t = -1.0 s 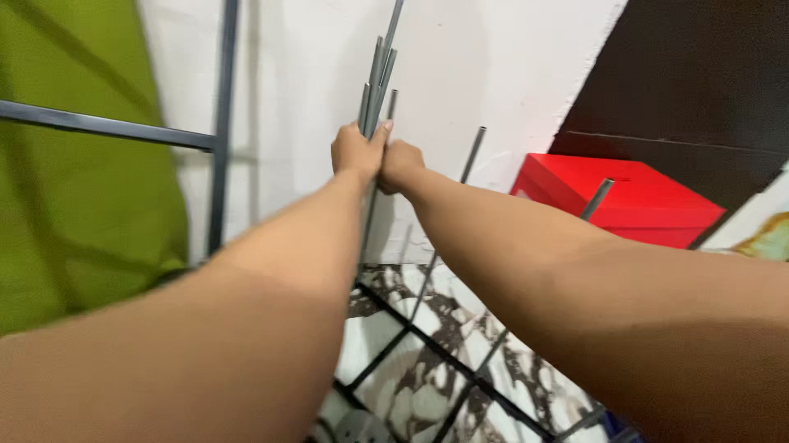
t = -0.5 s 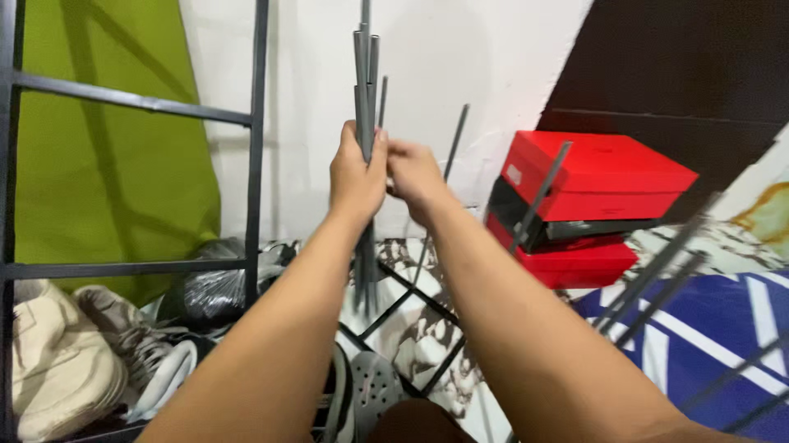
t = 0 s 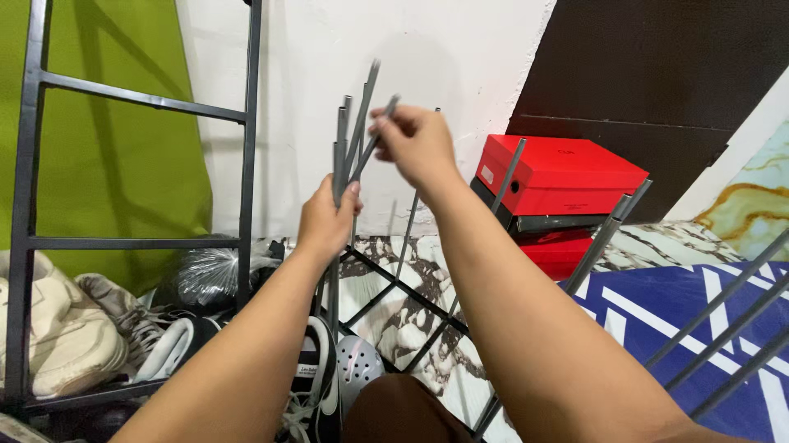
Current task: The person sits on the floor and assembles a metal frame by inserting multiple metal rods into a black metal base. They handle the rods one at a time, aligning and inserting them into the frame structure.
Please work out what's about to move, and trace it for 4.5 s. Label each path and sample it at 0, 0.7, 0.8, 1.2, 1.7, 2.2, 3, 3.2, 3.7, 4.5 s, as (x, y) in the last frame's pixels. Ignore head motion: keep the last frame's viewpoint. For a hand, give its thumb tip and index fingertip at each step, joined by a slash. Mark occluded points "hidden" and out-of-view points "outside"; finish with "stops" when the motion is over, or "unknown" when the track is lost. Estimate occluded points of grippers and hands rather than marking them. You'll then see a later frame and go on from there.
bundle of gray metal rods: (339, 203) (324, 230) (336, 238) (332, 245) (295, 213) (295, 210) (335, 150) (337, 128) (332, 140) (297, 193)
gray metal rod: (360, 169) (374, 214) (364, 224) (368, 228) (361, 221) (359, 227) (353, 170) (350, 169) (349, 188) (324, 184)
left hand: (355, 184)/(350, 188) (338, 203)/(335, 227) (353, 220)/(352, 241) (347, 236)/(344, 252) (311, 203)/(316, 213) (311, 198)/(318, 204) (347, 120)/(343, 123) (355, 96)/(352, 105) (356, 118)/(348, 127) (312, 175)/(321, 190)
right hand: (379, 116)/(371, 114) (392, 194)/(387, 192) (399, 195)/(396, 193) (401, 194)/(400, 193) (386, 182)/(385, 183) (382, 190)/(381, 190) (350, 122)/(355, 128) (347, 116)/(342, 111) (348, 153)/(357, 165) (367, 338)/(348, 333)

